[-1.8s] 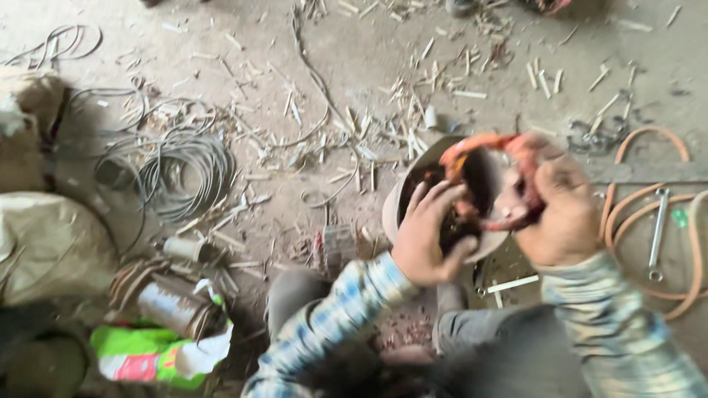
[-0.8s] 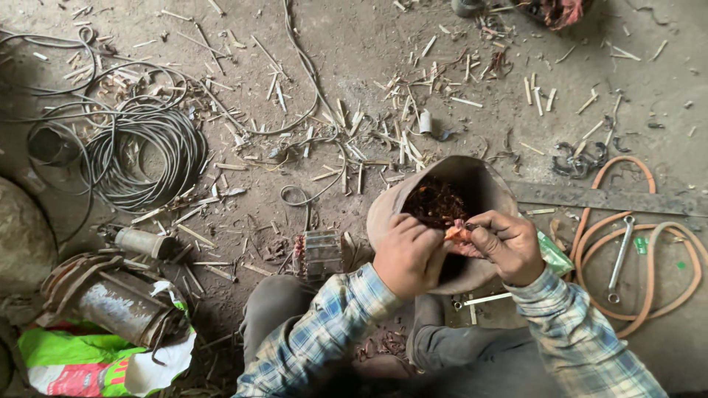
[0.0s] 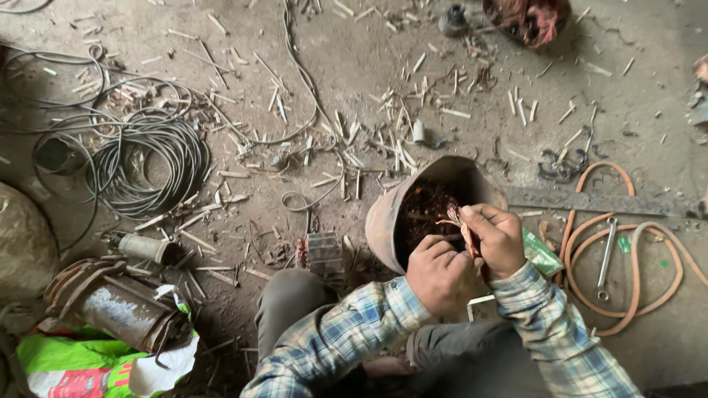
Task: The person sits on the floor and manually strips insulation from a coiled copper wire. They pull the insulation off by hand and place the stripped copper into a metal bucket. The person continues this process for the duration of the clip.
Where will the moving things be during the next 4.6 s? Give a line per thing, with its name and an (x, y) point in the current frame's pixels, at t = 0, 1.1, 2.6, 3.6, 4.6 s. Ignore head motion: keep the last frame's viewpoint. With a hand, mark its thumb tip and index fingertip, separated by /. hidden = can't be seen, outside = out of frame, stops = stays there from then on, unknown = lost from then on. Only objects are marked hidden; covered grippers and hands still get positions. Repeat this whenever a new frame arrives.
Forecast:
copper wire coil: (465, 230) (445, 214) (469, 214) (466, 224) (452, 240)
left hand: (478, 264)/(466, 266) (418, 209)/(426, 198) (436, 231)/(443, 222) (456, 252)/(453, 227) (433, 208)/(423, 199)
right hand: (468, 209)/(462, 222) (438, 248)/(450, 227) (456, 223)/(462, 220) (491, 223)/(484, 199) (494, 217)/(489, 232)

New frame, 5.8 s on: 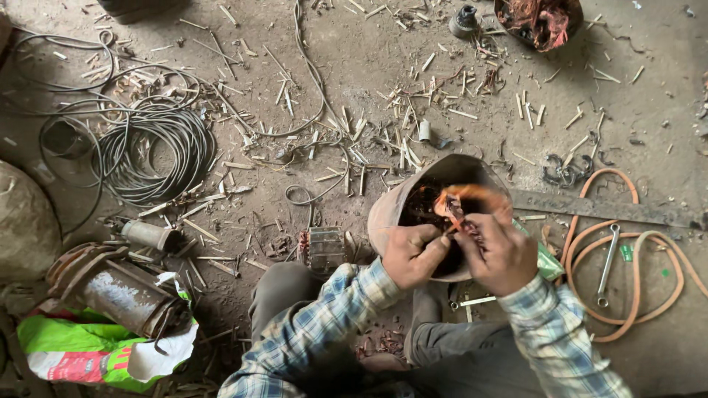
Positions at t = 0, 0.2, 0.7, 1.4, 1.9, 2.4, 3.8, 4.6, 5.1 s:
copper wire coil: (470, 212) (472, 206) (447, 236) (449, 226) (446, 228) (457, 231) (452, 233) (490, 250) (481, 246)
left hand: (448, 243)/(440, 252) (441, 250)/(436, 253) (425, 234)/(414, 232) (455, 261)/(445, 238) (460, 250)/(456, 237) (451, 247)/(441, 248) (433, 198)/(428, 196) (468, 341)/(469, 338) (452, 322)/(447, 320)
right hand: (458, 230)/(468, 219) (448, 238)/(463, 230) (436, 281)/(436, 262) (460, 240)/(462, 235) (462, 240)/(460, 234) (480, 241)/(473, 211) (447, 255)/(451, 235) (484, 284)/(492, 279) (481, 284)/(476, 267)

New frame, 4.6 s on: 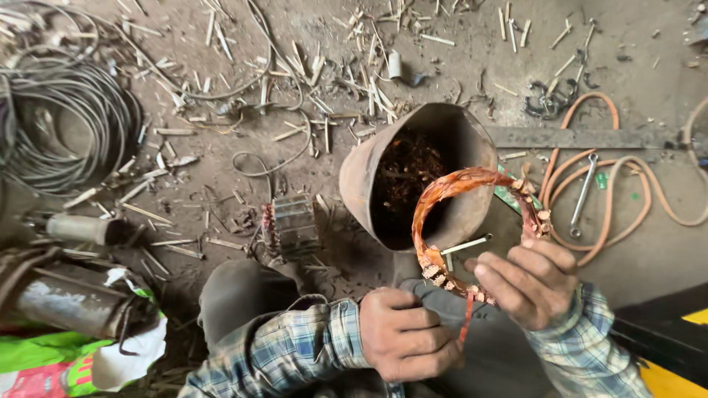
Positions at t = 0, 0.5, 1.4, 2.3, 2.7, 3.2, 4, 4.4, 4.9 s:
copper wire coil: (478, 232) (467, 224) (440, 289) (441, 246) (436, 218) (445, 231) (466, 231) (489, 267) (481, 225)
left hand: (456, 341)/(457, 343) (438, 329)/(432, 330) (419, 254)/(415, 267) (397, 200)/(386, 206) (436, 243)/(427, 235) (431, 261)/(424, 262) (376, 280)/(353, 287) (427, 291)/(413, 254) (428, 255)/(416, 204)
right hand: (471, 266)/(480, 265) (467, 267)/(461, 250) (451, 329)/(443, 312) (448, 249)/(449, 240) (440, 229)/(438, 221) (468, 220)/(467, 178) (484, 259)/(509, 213) (504, 302)/(534, 270) (462, 264)/(489, 255)

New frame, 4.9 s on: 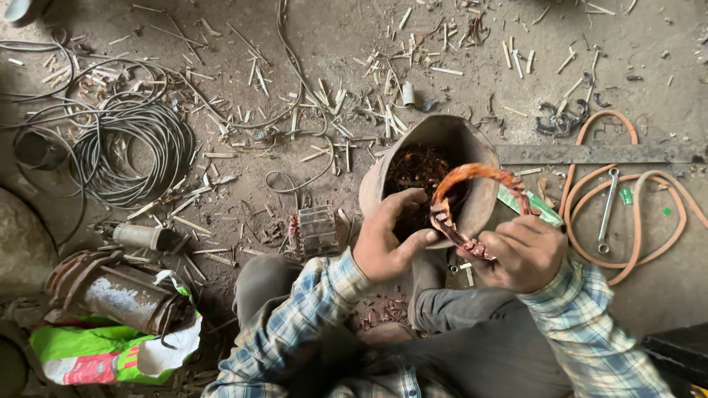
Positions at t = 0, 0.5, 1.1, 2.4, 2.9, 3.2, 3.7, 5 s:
copper wire coil: (478, 210) (432, 204) (413, 194) (413, 202) (424, 199) (428, 198) (417, 194) (417, 179)
left hand: (431, 237)/(418, 193) (431, 217)/(433, 200) (437, 221)/(432, 199) (444, 232)/(425, 183) (438, 244)/(440, 210) (438, 242)/(441, 208) (424, 216)/(422, 187) (425, 201)/(428, 185)
right hand: (464, 248)/(486, 236) (435, 248)/(453, 217) (454, 226)/(452, 216) (450, 232)/(453, 225) (446, 239)/(439, 238) (447, 215)/(448, 211) (637, 176)/(637, 172) (438, 204)/(438, 187)

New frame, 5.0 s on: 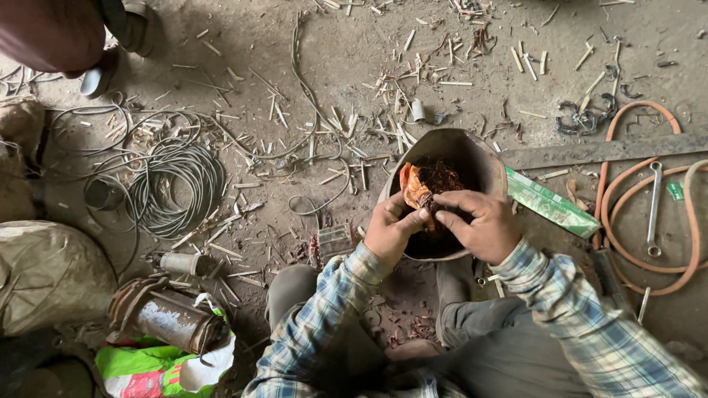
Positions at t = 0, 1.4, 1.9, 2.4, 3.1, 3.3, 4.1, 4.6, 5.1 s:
copper wire coil: (417, 192) (409, 184) (414, 188) (401, 169) (384, 169) (384, 168) (405, 153) (410, 175) (375, 171)
left hand: (426, 213)/(430, 197) (415, 198)/(416, 185) (424, 202)/(426, 198) (405, 183)/(406, 184) (392, 177)/(392, 177) (389, 174)/(390, 174) (409, 170)/(408, 164) (403, 156)/(418, 171) (336, 146)/(354, 157)
right hand: (440, 215)/(439, 198) (438, 202)/(442, 193) (432, 204)/(435, 202) (441, 193)/(445, 195) (442, 187)/(443, 190) (438, 187)/(440, 188) (437, 197)/(442, 197) (422, 206)/(427, 202) (451, 201)/(452, 199)

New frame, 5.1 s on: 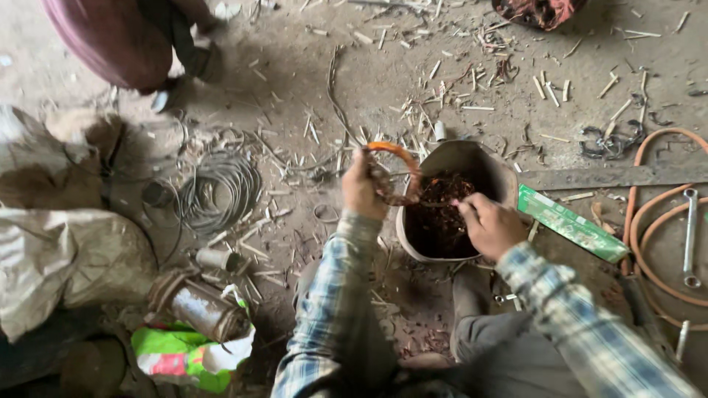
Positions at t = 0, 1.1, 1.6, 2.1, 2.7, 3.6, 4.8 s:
copper wire coil: (392, 174) (432, 190) (440, 186) (422, 175) (425, 179) (421, 182) (434, 187)
left hand: (358, 150)/(373, 160) (431, 186)/(439, 204) (427, 182)/(433, 212) (429, 184)/(429, 197) (408, 167)/(419, 183) (410, 165)/(419, 190) (405, 173)/(406, 167)
right hand: (461, 205)/(464, 204) (524, 138)/(523, 145) (459, 181)/(455, 169) (446, 196)/(436, 184) (432, 198)/(439, 196) (470, 214)/(449, 199) (496, 195)/(495, 185)

